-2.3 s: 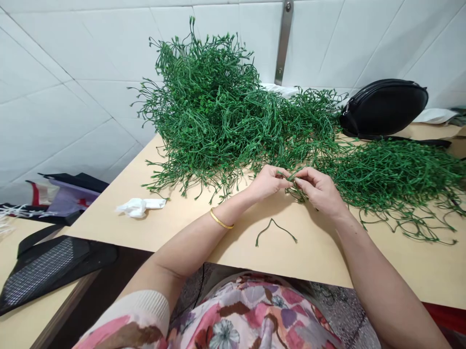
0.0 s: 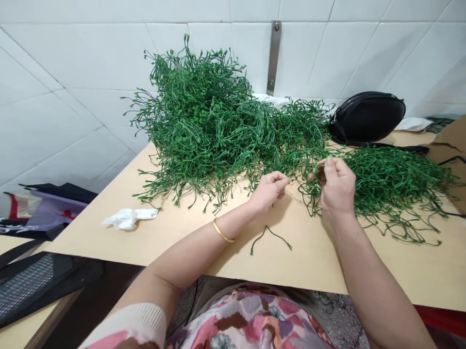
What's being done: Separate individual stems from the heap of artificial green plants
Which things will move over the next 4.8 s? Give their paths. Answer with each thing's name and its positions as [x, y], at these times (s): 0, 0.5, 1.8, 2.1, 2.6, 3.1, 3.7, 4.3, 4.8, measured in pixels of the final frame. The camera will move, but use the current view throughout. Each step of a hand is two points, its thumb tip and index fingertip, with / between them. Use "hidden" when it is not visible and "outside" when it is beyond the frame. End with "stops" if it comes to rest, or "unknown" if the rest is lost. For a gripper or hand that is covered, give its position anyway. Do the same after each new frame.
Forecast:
small bunch of green artificial stems: [300, 187] [292, 189] [291, 192] [285, 187] [256, 167] [296, 188] [271, 181] [291, 185] [284, 188]
left hand: [290, 178]/[283, 183] [296, 182]/[282, 181] [293, 178]/[283, 182] [286, 175]/[278, 181] [254, 149]/[258, 156] [291, 182]/[288, 184] [272, 172]/[271, 165] [290, 180]/[288, 182] [282, 176]/[283, 179]
right hand: [330, 159]/[324, 169] [298, 172]/[299, 180] [346, 160]/[344, 163] [294, 174]/[293, 177] [318, 153]/[321, 160] [298, 168]/[295, 173] [307, 166]/[306, 168] [293, 174]/[294, 175] [295, 178]/[293, 178]

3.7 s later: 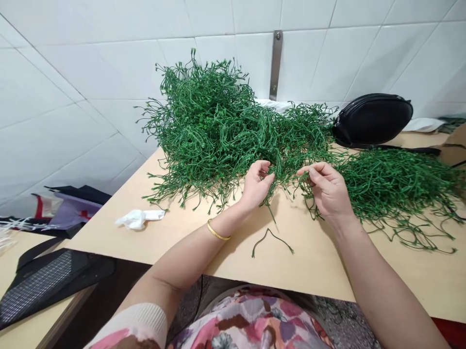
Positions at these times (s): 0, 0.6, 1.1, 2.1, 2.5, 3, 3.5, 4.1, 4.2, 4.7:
small bunch of green artificial stems: [272, 184] [292, 188] [285, 191] [294, 192] [282, 188] [296, 192] [290, 193] [283, 192] stops
left hand: [274, 175]/[273, 169] [291, 183]/[289, 186] [283, 180]/[284, 183] [298, 185]/[294, 191] [288, 179]/[283, 184] [298, 187]/[295, 193] [297, 191]/[293, 197] [288, 182]/[283, 186] [288, 184]/[284, 185] [285, 187]/[281, 188]
right hand: [308, 170]/[306, 171] [294, 177]/[295, 178] [296, 182]/[294, 182] [306, 164]/[304, 179] [293, 173]/[297, 184] [305, 163]/[305, 180] [359, 150]/[354, 167] [289, 182]/[288, 185] [288, 182]/[289, 186] [286, 184]/[288, 189]

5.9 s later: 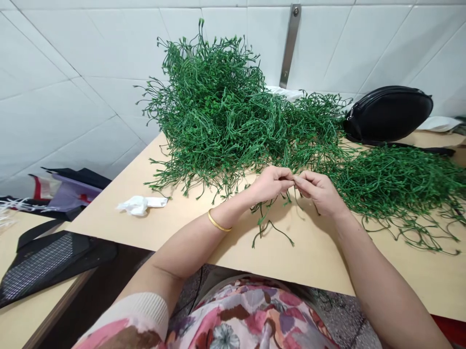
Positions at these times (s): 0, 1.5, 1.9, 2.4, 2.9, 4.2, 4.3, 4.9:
small bunch of green artificial stems: [290, 192] [293, 188] [288, 183] [293, 185] [269, 186] [283, 186] [283, 187] [279, 187]
left hand: [293, 185]/[291, 190] [296, 182]/[297, 189] [287, 177]/[286, 184] [294, 177]/[292, 183] [278, 154]/[273, 160] [290, 169]/[287, 175] [291, 172]/[287, 175] [289, 163]/[282, 174]
right hand: [294, 179]/[301, 190] [299, 171]/[300, 179] [297, 176]/[296, 182] [296, 182]/[303, 192] [351, 172]/[356, 172] [291, 173]/[289, 182] [291, 174]/[288, 180] [287, 177]/[281, 176]

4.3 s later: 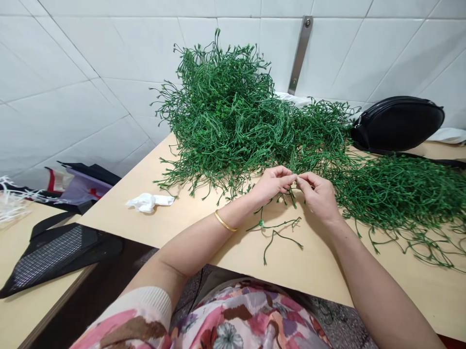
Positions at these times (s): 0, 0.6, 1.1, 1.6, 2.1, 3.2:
small bunch of green artificial stems: [289, 192] [284, 192] [285, 194] [267, 194] [283, 191] [290, 197]
left hand: [298, 178]/[294, 180] [296, 168]/[288, 179] [297, 179]/[295, 177] [278, 165]/[277, 167] [289, 168]/[284, 172] [314, 185]/[307, 190]
right hand: [297, 179]/[294, 185] [293, 182]/[287, 181] [294, 182]/[289, 189] [287, 196]/[282, 204] [293, 176]/[294, 176] [350, 200]/[354, 196]

